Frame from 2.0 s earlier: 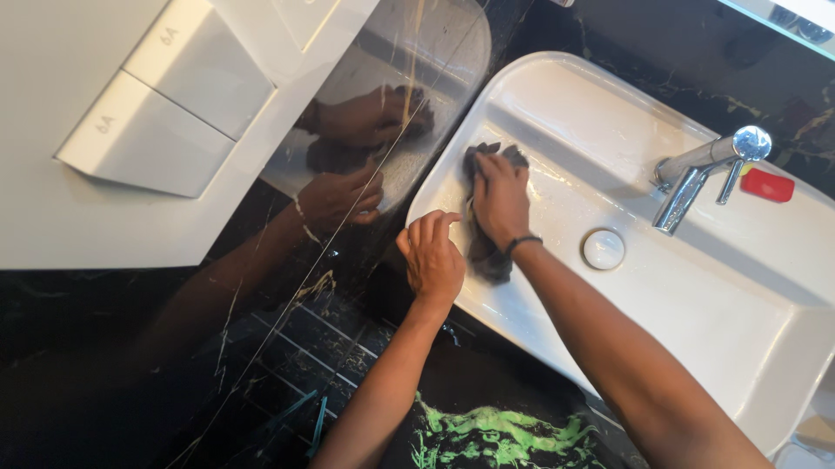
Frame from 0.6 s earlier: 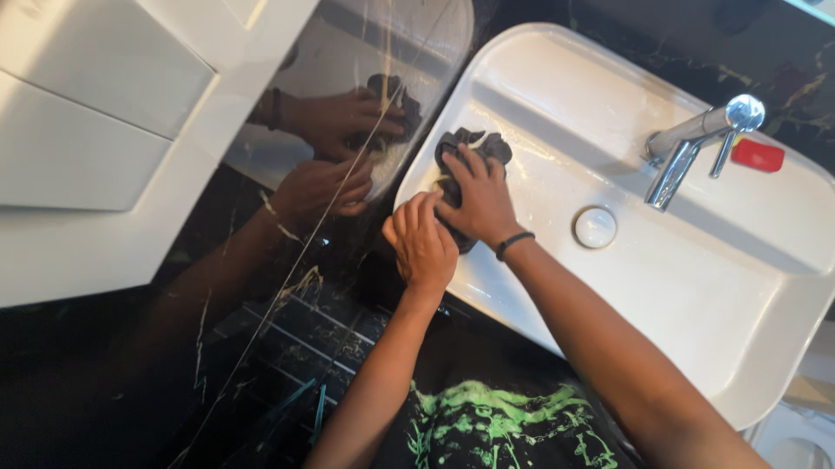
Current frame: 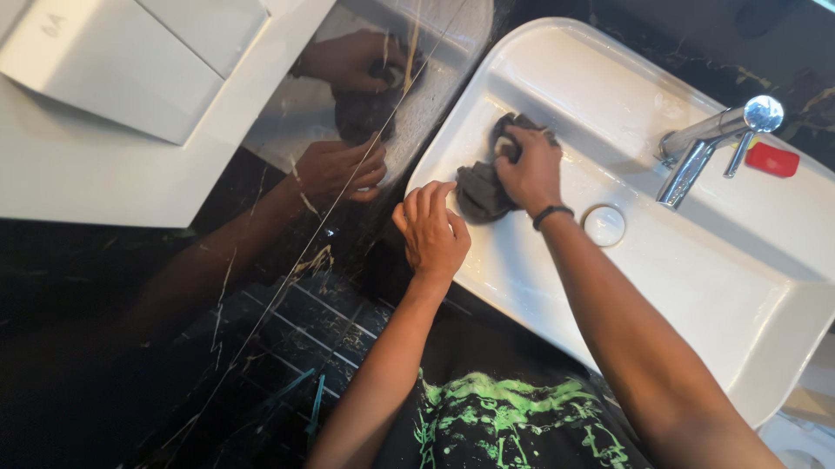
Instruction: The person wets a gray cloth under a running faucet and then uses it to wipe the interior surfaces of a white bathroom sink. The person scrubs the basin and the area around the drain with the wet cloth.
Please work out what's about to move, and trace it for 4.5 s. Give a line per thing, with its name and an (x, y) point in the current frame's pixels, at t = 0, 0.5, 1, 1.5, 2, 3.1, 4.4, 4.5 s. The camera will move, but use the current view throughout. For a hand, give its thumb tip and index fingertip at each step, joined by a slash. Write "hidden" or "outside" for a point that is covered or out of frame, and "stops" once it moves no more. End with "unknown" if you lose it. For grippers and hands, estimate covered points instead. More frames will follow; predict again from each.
dark gray cloth: (504, 169) (488, 166) (508, 158) (497, 149) (502, 150) (504, 151) (497, 170) (494, 171)
left hand: (450, 212)/(450, 183) (447, 209)/(447, 176) (448, 216)/(447, 176) (450, 215)/(450, 179) (548, 393)/(546, 377) (543, 392)/(536, 367) (485, 220)/(485, 209) (483, 220)/(483, 210)
right hand: (499, 159)/(506, 127) (454, 209)/(470, 153) (489, 164)/(505, 132) (472, 177)/(490, 133) (484, 176)/(486, 134) (488, 182)/(485, 148) (473, 218)/(478, 175) (474, 216)/(477, 172)

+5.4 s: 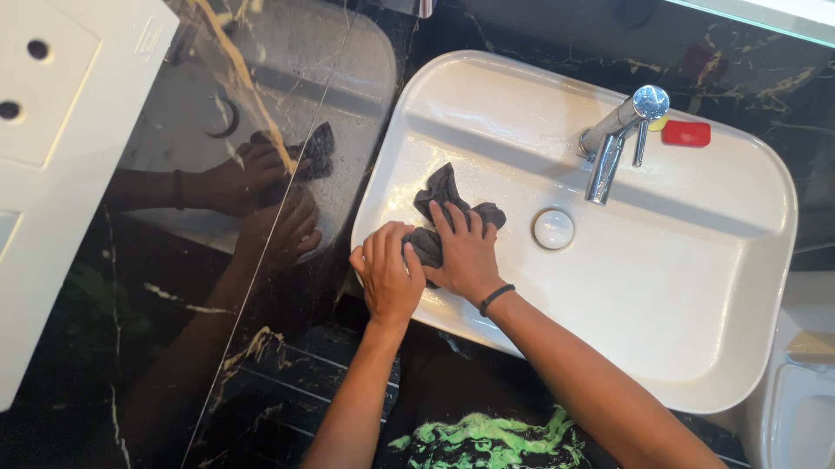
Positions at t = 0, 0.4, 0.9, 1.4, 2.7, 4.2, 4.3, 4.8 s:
dark gray cloth: (446, 220) (450, 261) (440, 210) (446, 217) (442, 239) (448, 233) (450, 244) (452, 253)
left hand: (410, 247)/(409, 229) (398, 244)/(400, 230) (397, 243)/(396, 230) (393, 243)/(394, 230) (398, 244)/(397, 229) (403, 248)/(399, 227) (403, 248)/(400, 229) (414, 252)/(409, 235)
right hand: (420, 271)/(435, 203) (436, 292)/(438, 254) (409, 260)/(428, 200) (442, 242)/(457, 200) (432, 263)/(425, 219) (426, 285)/(424, 229) (437, 286)/(439, 239) (455, 307)/(454, 245)

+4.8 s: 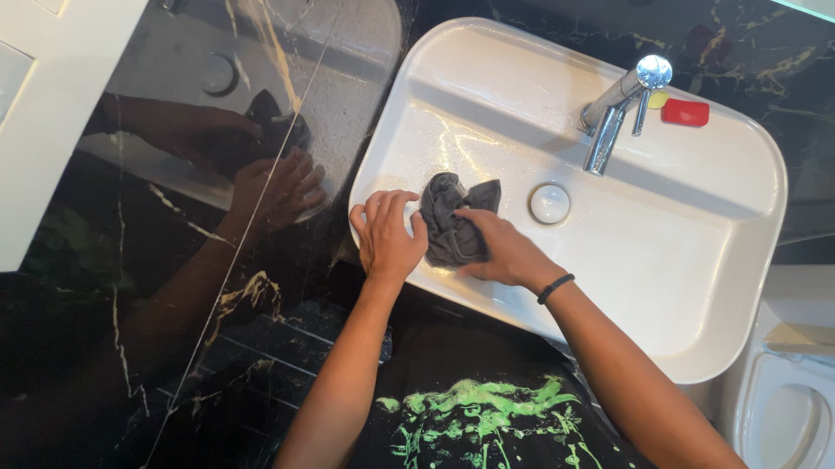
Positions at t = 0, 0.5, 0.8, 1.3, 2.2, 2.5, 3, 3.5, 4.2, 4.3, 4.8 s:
dark gray cloth: (457, 220) (464, 245) (463, 246) (471, 244) (479, 238) (487, 237) (469, 221) (492, 216) (455, 206) (453, 198) (451, 198)
left hand: (419, 216)/(415, 199) (454, 236)/(435, 211) (455, 243)/(432, 225) (446, 222)/(442, 221) (434, 194)/(441, 196) (443, 201)/(455, 197) (418, 200)/(457, 201) (443, 205)/(437, 201) (409, 213)/(406, 205) stops
right hand: (456, 273)/(459, 213) (483, 221)/(480, 219) (474, 230)/(486, 212) (497, 198)/(504, 193) (503, 226)/(488, 222) (516, 207)/(493, 225) (463, 259)/(492, 180) (482, 231)/(501, 175) (449, 222)/(440, 179) (449, 211)/(437, 170) (444, 220)/(438, 172)

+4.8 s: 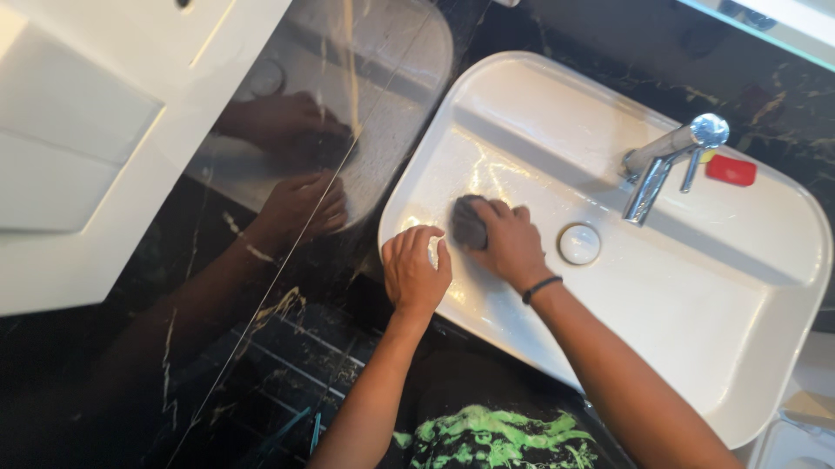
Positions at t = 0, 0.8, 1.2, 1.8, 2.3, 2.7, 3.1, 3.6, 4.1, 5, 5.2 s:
dark gray cloth: (483, 228) (480, 193) (479, 231) (490, 240) (500, 249) (498, 266) (497, 251) (482, 266) (489, 259) (508, 286) (493, 255)
left hand: (441, 243)/(438, 233) (442, 242)/(440, 232) (441, 243)/(437, 234) (442, 244)/(440, 234) (445, 245)/(439, 235) (462, 256)/(455, 239) (459, 254)/(454, 240) (453, 251)/(452, 242) (451, 249)/(451, 239) stops
right hand: (473, 250)/(473, 201) (465, 212)/(461, 174) (472, 254)/(457, 216) (486, 264)/(474, 223) (499, 278)/(485, 233) (502, 290)/(484, 249) (491, 278)/(480, 236) (479, 298)/(458, 262) (485, 288)/(466, 254) (504, 309)/(492, 275) (481, 276)/(478, 237)

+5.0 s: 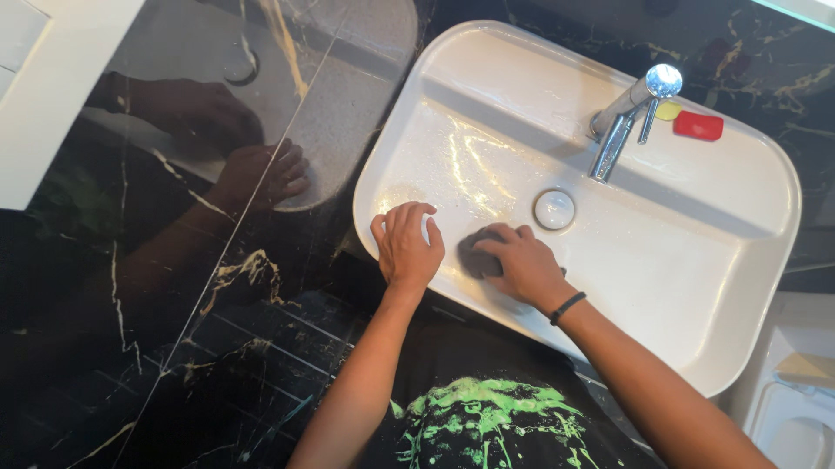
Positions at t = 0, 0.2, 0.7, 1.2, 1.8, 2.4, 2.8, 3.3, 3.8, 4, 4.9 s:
dark gray cloth: (491, 257) (475, 227) (476, 210) (480, 219) (496, 214) (470, 207) (459, 233) (437, 220) (425, 202) (428, 222) (420, 204)
left hand: (431, 222)/(430, 212) (426, 221)/(428, 213) (417, 221)/(417, 208) (421, 221)/(422, 210) (429, 225)/(427, 211) (418, 223)/(423, 211) (415, 222)/(420, 208) (387, 213)/(392, 197) (380, 219)/(381, 188) (379, 218)/(378, 186) (372, 222)/(374, 186)
right hand: (489, 280)/(475, 247) (463, 248)/(459, 210) (463, 226)/(458, 197) (468, 231)/(465, 198) (484, 216)/(486, 181) (460, 225)/(448, 191) (453, 247)/(437, 220) (430, 247)/(413, 217) (422, 225)/(401, 198) (424, 247)/(400, 223) (415, 224)/(394, 202)

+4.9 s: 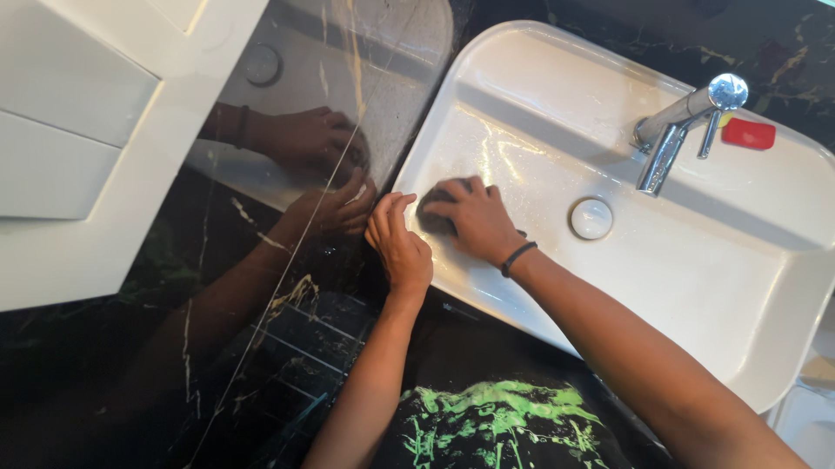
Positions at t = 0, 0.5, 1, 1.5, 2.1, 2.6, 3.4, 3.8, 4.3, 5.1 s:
dark gray cloth: (454, 212) (448, 220) (467, 231) (461, 243) (466, 243) (495, 262) (472, 255) (475, 255) (464, 238) (470, 240)
left hand: (407, 232)/(412, 196) (407, 231)/(414, 199) (406, 233)/(413, 200) (406, 234)/(417, 203) (407, 233)/(418, 204) (407, 231)/(418, 203) (407, 232)/(423, 207) (414, 230)/(425, 207) (416, 224)/(418, 197) (405, 239)/(410, 204)
right hand: (449, 233)/(427, 209) (445, 247)/(422, 228) (464, 250)/(440, 228) (459, 270)/(435, 260) (470, 266)/(440, 256) (491, 288)/(468, 275) (468, 274)/(450, 255) (467, 276)/(453, 253) (454, 253)/(440, 220) (458, 248)/(444, 221)

